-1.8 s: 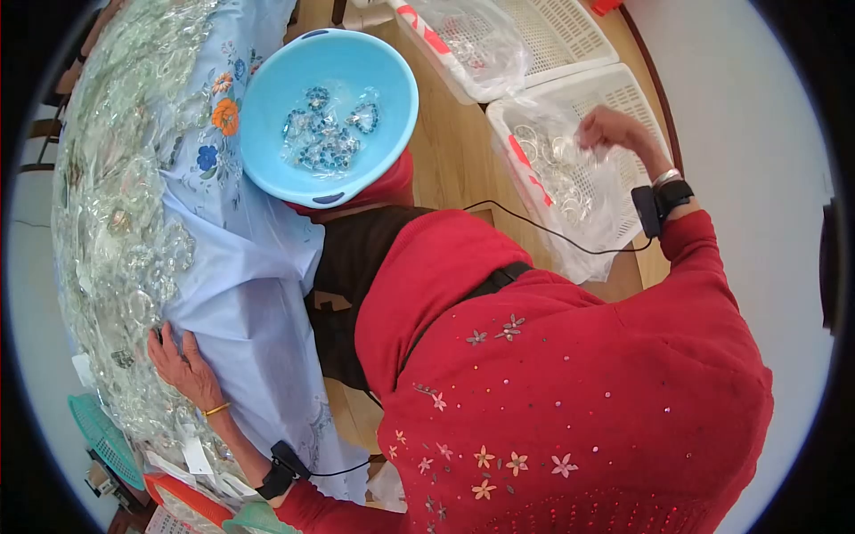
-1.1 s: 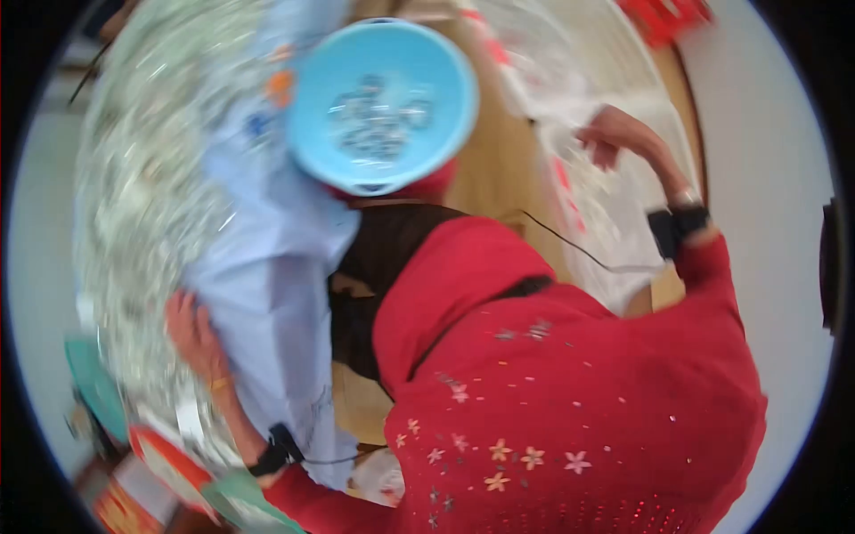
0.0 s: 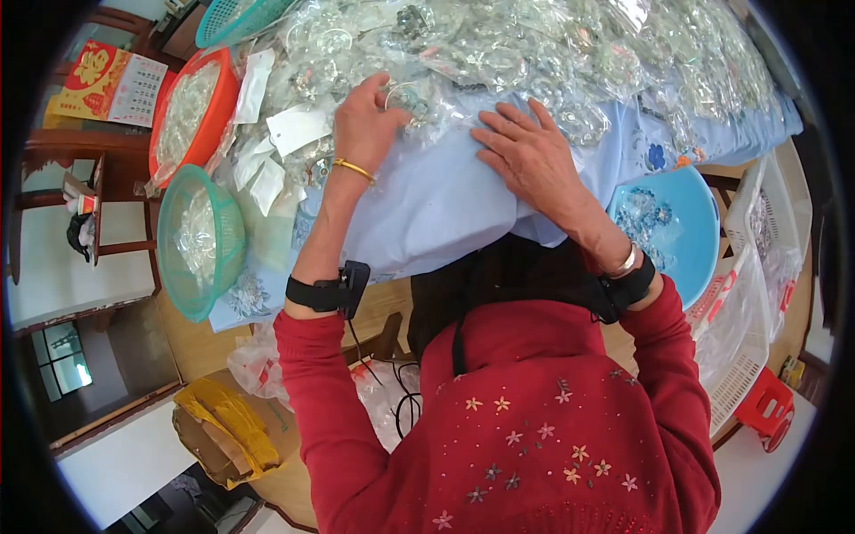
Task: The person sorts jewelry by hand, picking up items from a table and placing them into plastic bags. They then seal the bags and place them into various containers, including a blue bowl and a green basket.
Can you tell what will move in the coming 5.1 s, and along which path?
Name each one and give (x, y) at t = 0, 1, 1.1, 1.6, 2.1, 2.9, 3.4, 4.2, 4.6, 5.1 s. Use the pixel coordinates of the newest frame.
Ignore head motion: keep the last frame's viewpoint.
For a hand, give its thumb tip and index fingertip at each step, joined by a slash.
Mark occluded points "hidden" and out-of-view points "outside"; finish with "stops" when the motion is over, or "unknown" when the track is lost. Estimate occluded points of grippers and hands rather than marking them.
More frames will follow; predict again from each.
bagged bangle with teal charm: (409, 103) (434, 163) (436, 162) (436, 153) (435, 159) (439, 139) (397, 144) (385, 139) stops
bagged beaded bracelet: hidden hidden hidden hidden hidden hidden hidden (357, 43) (382, 17) (384, 55)
left hand: (396, 109)/(387, 88) (416, 160)/(408, 151) (414, 163)/(407, 152) (399, 154)/(396, 141) (425, 165)/(425, 163) (433, 163)/(433, 157) (388, 171)/(377, 155) (375, 165)/(369, 150) (369, 164)/(362, 147) (367, 165)/(357, 143)
right hand: (487, 154)/(479, 133) (448, 173)/(445, 161) (454, 163)/(446, 158) (460, 153)/(450, 136) (454, 152)/(447, 136) (461, 130)/(459, 122) (416, 54)/(415, 41) (397, 32)/(369, 32) outside (429, 38)/(414, 24)

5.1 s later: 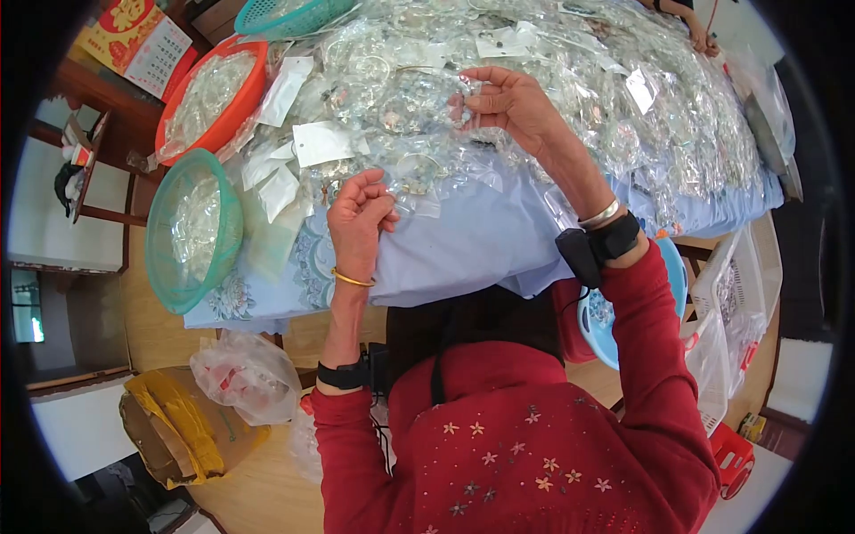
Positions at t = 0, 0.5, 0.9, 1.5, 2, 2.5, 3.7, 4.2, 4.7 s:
bagged beaded bracelet: (441, 103) (450, 179) stops
clear jewelry bag with dark strip: hidden hidden (419, 88) (431, 71) (452, 66) (446, 74) hidden hidden hidden
right hand: (472, 94)/(460, 76) (440, 99)/(437, 85) (427, 99)/(425, 83) (461, 56)/(456, 42) (500, 56)/(492, 37) (471, 68)/(489, 69) (488, 36)/(483, 29) (346, 46)/(345, 34) (358, 37)/(362, 31)

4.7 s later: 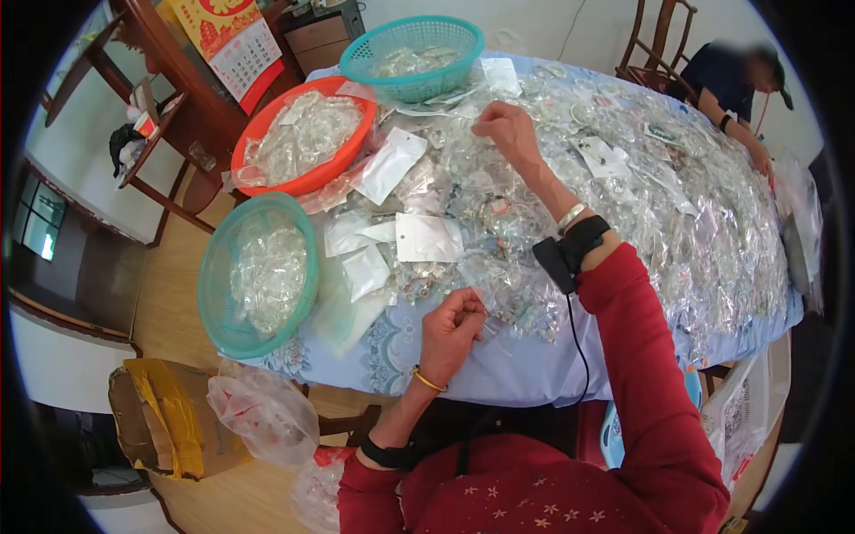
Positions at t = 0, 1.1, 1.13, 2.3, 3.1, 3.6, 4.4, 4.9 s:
bagged silver bangle with small tag: (461, 131) (530, 251) (534, 254) (610, 348) (653, 360) (542, 303) (501, 332) (514, 333)
left hand: (481, 314)/(481, 296) (525, 269)/(526, 260) (529, 273)/(531, 263) (623, 349)/(624, 344) (581, 336)/(584, 331) (518, 331)/(518, 318) (483, 352)/(485, 338) (487, 362)/(491, 355)
right hand: (476, 134)/(480, 127) (563, 251)/(559, 240) (568, 255)/(562, 245) (639, 371)/(632, 363) (666, 384)/(660, 377) (590, 320)/(576, 308) (518, 341)/(508, 328) (535, 350)/(526, 336)

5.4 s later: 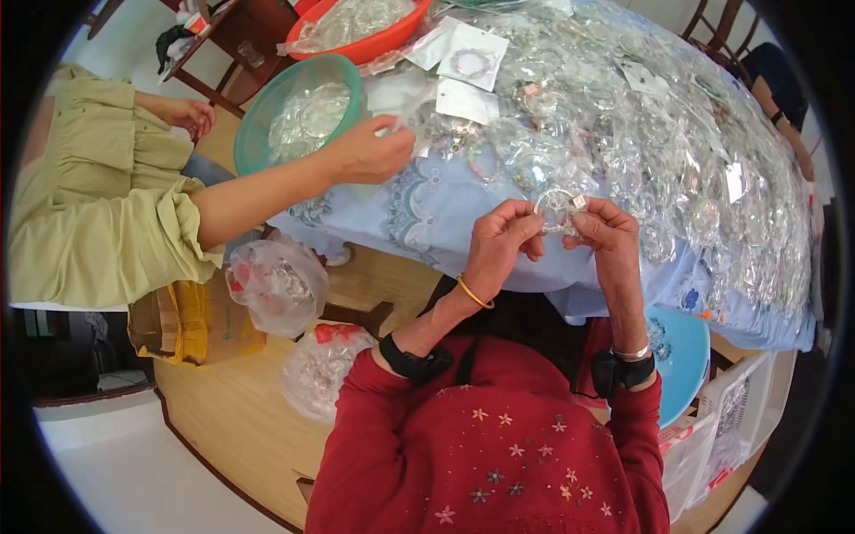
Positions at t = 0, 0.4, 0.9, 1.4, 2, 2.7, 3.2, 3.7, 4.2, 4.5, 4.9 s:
bagged silver bangle with small tag: (557, 211) (562, 211) (565, 209) (566, 211) (585, 389) (572, 504) hidden hidden hidden hidden hidden
left hand: (536, 218)/(542, 219) (538, 214)/(544, 216) (539, 213)/(547, 213) (544, 206)/(551, 208) (634, 243)/(634, 249) (628, 357)/(625, 357) (615, 253)/(631, 246) (543, 222)/(560, 195) (555, 89)/(551, 89) (580, 56)/(587, 50) (548, 38)/(554, 32)
right hand: (580, 216)/(574, 202) (585, 215)/(579, 203) (586, 213)/(581, 201) (585, 217)/(579, 203) (664, 274)/(654, 260) (567, 517)/(564, 518) (642, 461)/(636, 461) (669, 278)/(671, 266) (617, 121)/(620, 106) (605, 112)/(608, 97) (606, 115)/(608, 100)

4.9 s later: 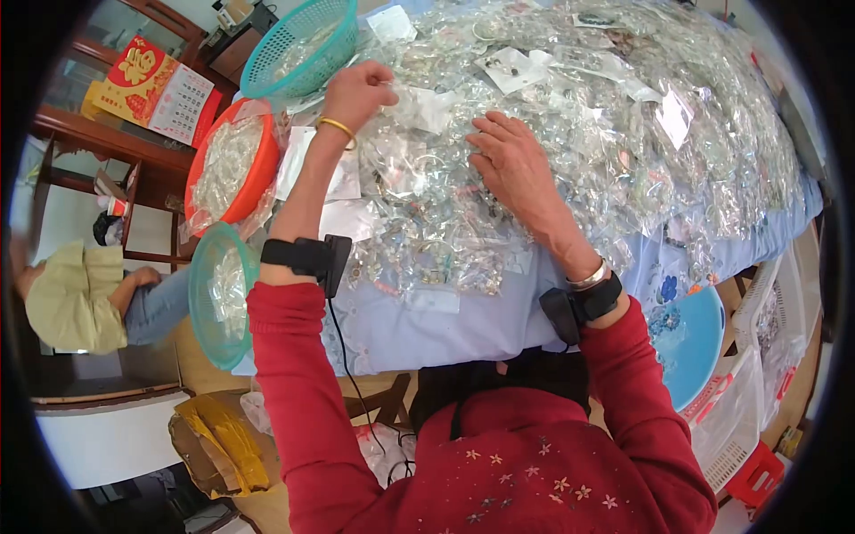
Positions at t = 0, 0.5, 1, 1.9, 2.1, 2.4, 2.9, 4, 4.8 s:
clear jewelry bag with white label: (425, 107) (459, 125) (462, 115) (455, 106) (456, 107) (454, 109) (457, 110) (458, 114) hidden
small clear jewelry bag: hidden hidden hidden (353, 103) (357, 98) (351, 79) (394, 113) hidden hidden
bagged thick silver bangle with charms: hidden hidden hidden hidden hidden hidden hidden (405, 175) (419, 130)
left hand: (384, 99)/(388, 86) (430, 109)/(419, 99) (392, 139)/(382, 122) (345, 116)/(336, 105) (344, 104)/(342, 106) (335, 84)/(337, 82) (393, 129)/(378, 104) (386, 193)/(386, 185) (390, 138)/(395, 128)
right hand: (480, 158)/(474, 139) (491, 131)/(482, 121) (521, 114)/(517, 109) (530, 111)/(529, 99) (531, 110)/(529, 100) (532, 111)/(528, 101) (531, 111)/(526, 102) (529, 111)/(523, 109) (504, 116)/(494, 104)

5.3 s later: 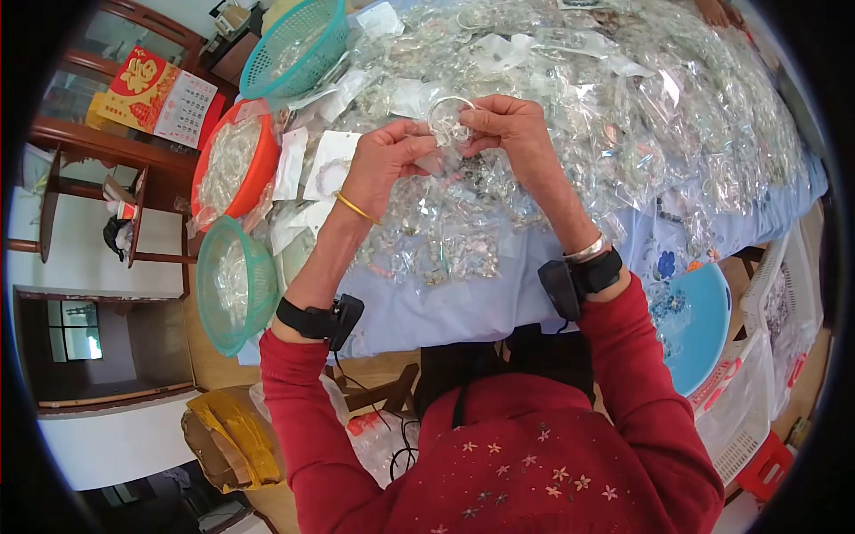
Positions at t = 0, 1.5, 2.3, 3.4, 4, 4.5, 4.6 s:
bagged thick silver bangle with charms: (452, 121) (451, 224) (445, 249) (349, 299) (342, 302) (487, 253) (565, 264)
left hand: (427, 135)/(431, 132) (433, 241)/(440, 229) (420, 258)/(432, 251) (340, 297)/(339, 281) (333, 296)/(333, 282) (388, 262)/(394, 246) (399, 257)/(398, 241)
right hand: (469, 111)/(463, 112) (486, 224)/(477, 202) (489, 218)/(468, 209) (515, 265)/(511, 252) (405, 146)/(392, 107) (501, 259)/(494, 245) (582, 264)/(573, 256)

